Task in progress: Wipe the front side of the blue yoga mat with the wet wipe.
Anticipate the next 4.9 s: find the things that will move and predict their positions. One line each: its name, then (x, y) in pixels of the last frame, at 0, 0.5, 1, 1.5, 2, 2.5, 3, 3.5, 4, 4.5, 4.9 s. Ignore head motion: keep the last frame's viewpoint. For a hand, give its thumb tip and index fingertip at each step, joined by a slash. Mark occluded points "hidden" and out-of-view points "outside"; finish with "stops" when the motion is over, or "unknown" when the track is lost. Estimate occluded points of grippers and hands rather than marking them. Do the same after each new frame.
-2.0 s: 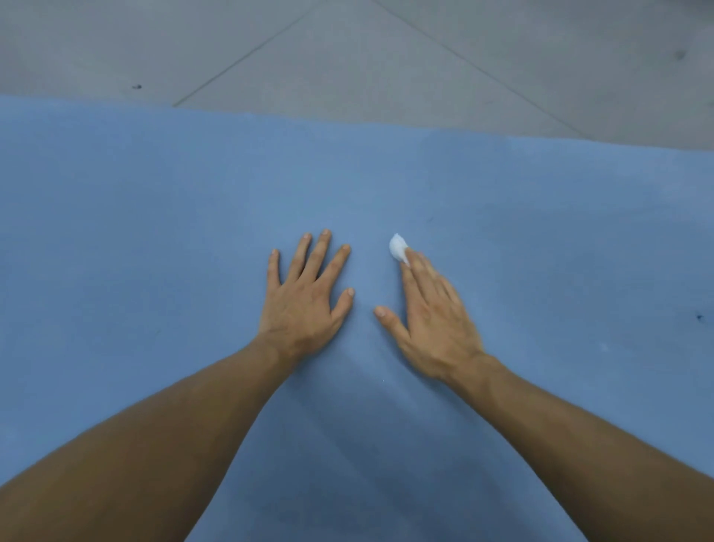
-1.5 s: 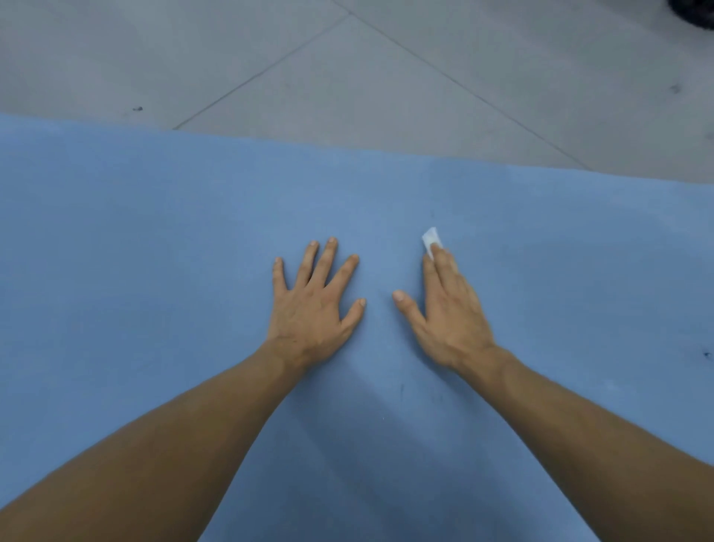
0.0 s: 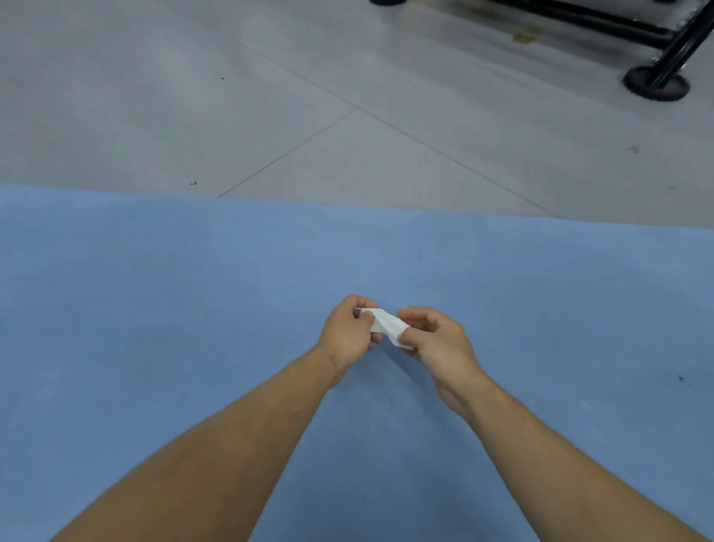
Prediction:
white wet wipe: (387, 325) (408, 329) (403, 325) (397, 319) (396, 334) (390, 336) (422, 346) (418, 301) (388, 329) (393, 299) (366, 275)
left hand: (363, 316)/(376, 313) (406, 317)/(407, 330) (377, 298)/(386, 309) (348, 297)/(361, 291) (353, 317)/(365, 292) (343, 335)/(365, 291) (414, 391)/(438, 315) (335, 325)/(337, 279) (310, 309)/(302, 275) stops
right hand: (400, 340)/(398, 316) (412, 308)/(406, 322) (407, 323)/(408, 316) (434, 319)/(433, 314) (430, 325)/(443, 336) (418, 355)/(430, 331) (448, 325)/(456, 316) (427, 301)/(431, 297) (355, 373)/(359, 331) (354, 314)/(387, 282) (349, 303)/(359, 270)

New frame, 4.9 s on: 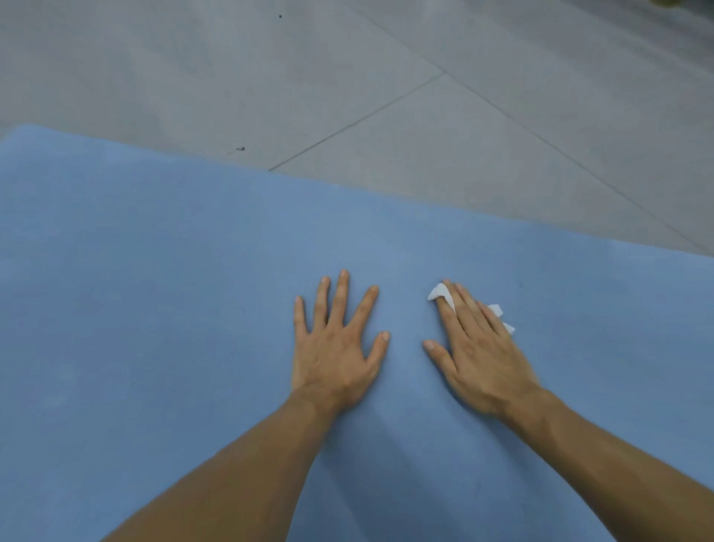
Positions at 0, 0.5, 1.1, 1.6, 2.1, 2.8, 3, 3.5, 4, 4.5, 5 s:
white wet wipe: (455, 303) (421, 243) (467, 213) (419, 240) (377, 244) (450, 259) (427, 312) (493, 282) (533, 367) (454, 478) (582, 478)
left hand: (382, 332)/(370, 284) (382, 333)/(368, 286) (382, 334)/(368, 287) (382, 335)/(367, 288) (382, 334)/(368, 287) (380, 333)/(367, 287) (382, 334)/(367, 286) (382, 333)/(368, 285) (381, 331)/(368, 288) (433, 384)/(426, 336) (477, 439)/(479, 385)
right hand: (431, 339)/(442, 292) (404, 274)/(420, 234) (436, 230)/(466, 210) (417, 275)/(419, 236) (370, 276)/(374, 236) (437, 296)/(448, 255) (428, 354)/(423, 310) (476, 317)/(490, 279) (523, 390)/(533, 347) outside/(456, 481) (574, 540)/(582, 468)

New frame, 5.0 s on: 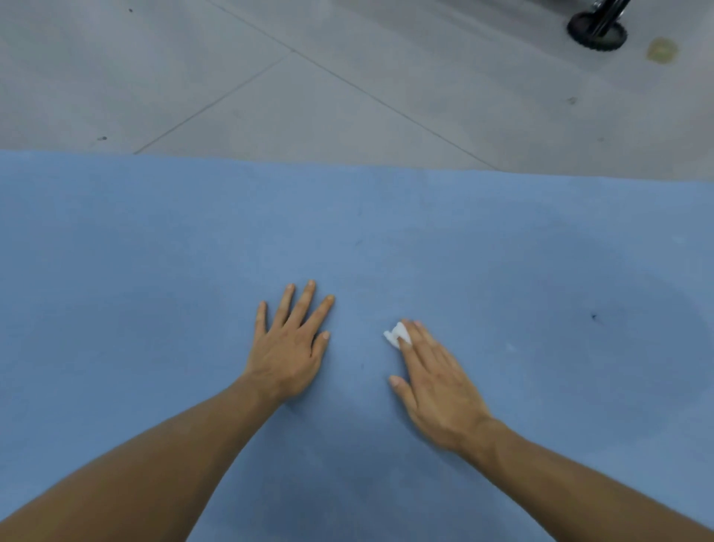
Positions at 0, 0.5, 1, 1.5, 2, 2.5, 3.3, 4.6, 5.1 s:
white wet wipe: (398, 335) (467, 322) (397, 359) (447, 322) (387, 307) (371, 284) (437, 261) (495, 253) (492, 248)
left hand: (324, 329)/(326, 292) (346, 335)/(353, 299) (366, 340)/(371, 301) (367, 341)/(372, 303) (369, 298)/(380, 300) (359, 272)/(362, 276) (412, 226)/(427, 234) (502, 274)/(495, 232) (498, 261)/(497, 234)
right hand: (394, 376)/(400, 330) (472, 345)/(478, 313) (402, 396)/(403, 355) (433, 358)/(446, 319) (402, 306)/(383, 284) (385, 272)/(393, 276) (457, 254)/(467, 261) (520, 247)/(503, 241) (530, 268)/(519, 240)

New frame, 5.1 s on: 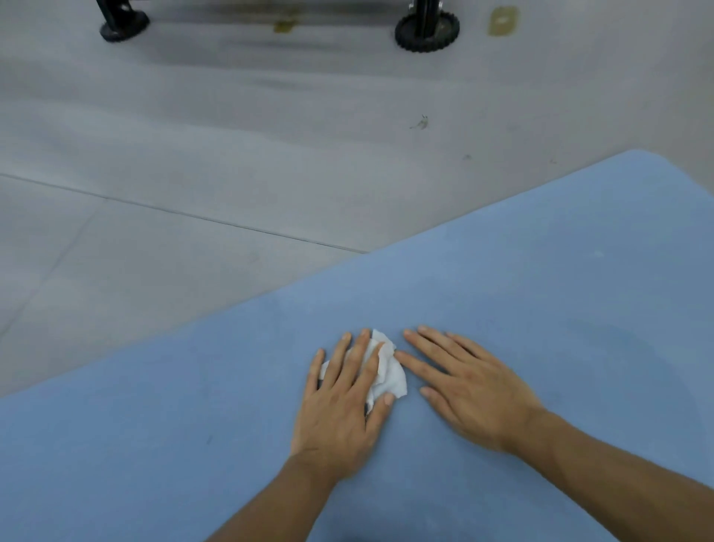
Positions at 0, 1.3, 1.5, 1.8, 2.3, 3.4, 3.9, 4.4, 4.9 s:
white wet wipe: (375, 371) (434, 298) (455, 323) (486, 279) (501, 331) (566, 364) outside outside (651, 97)
left hand: (385, 389)/(378, 344) (438, 325)/(434, 282) (461, 351)/(453, 304) (503, 298)/(491, 255) (535, 385)/(529, 332) (609, 415)/(592, 356) outside outside outside/(693, 10)
right hand: (426, 383)/(404, 346) (478, 368)/(483, 321) (487, 365)/(490, 322) (520, 381)/(528, 340) (603, 395)/(586, 378) (660, 479)/(665, 412) outside outside (607, 62)/(695, 75)

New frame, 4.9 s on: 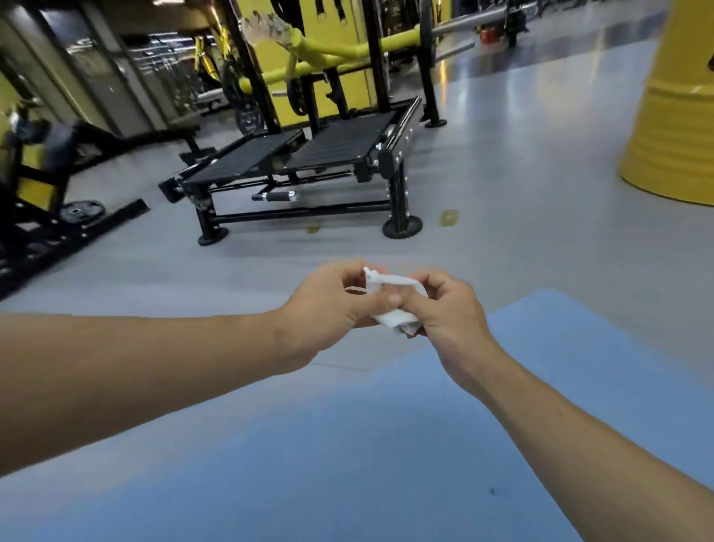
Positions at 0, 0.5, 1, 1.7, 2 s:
white wet wipe: (393, 302) (72, 250) outside outside outside
left hand: (396, 300)/(391, 289) (45, 248)/(77, 225) outside outside outside
right hand: (389, 293)/(402, 297) (68, 239)/(81, 239) outside outside outside

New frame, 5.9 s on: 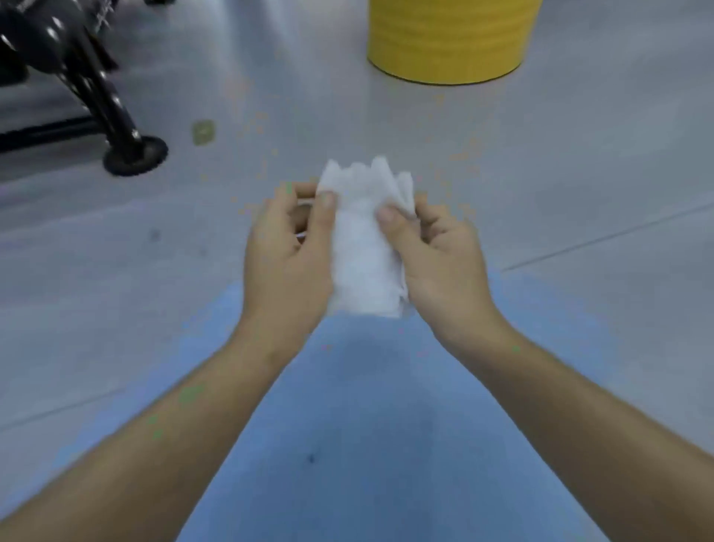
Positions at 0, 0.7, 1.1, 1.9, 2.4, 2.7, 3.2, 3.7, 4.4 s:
white wet wipe: (364, 239) (388, 358) (387, 339) (344, 300) (333, 303) (338, 294) (322, 297) (312, 294) hidden
left hand: (321, 185)/(332, 198) (367, 340)/(367, 339) (332, 341)/(327, 321) (327, 335)/(303, 307) (329, 335)/(304, 305) (329, 330)/(304, 302) (278, 334)/(253, 304) stops
right hand: (383, 213)/(374, 220) (397, 341)/(406, 325) (364, 367)/(378, 352) (339, 308)/(345, 310) (334, 314)/(331, 313) (338, 324)/(330, 298) (311, 348)/(313, 308) (300, 341)/(299, 305) (312, 342)/(312, 307)

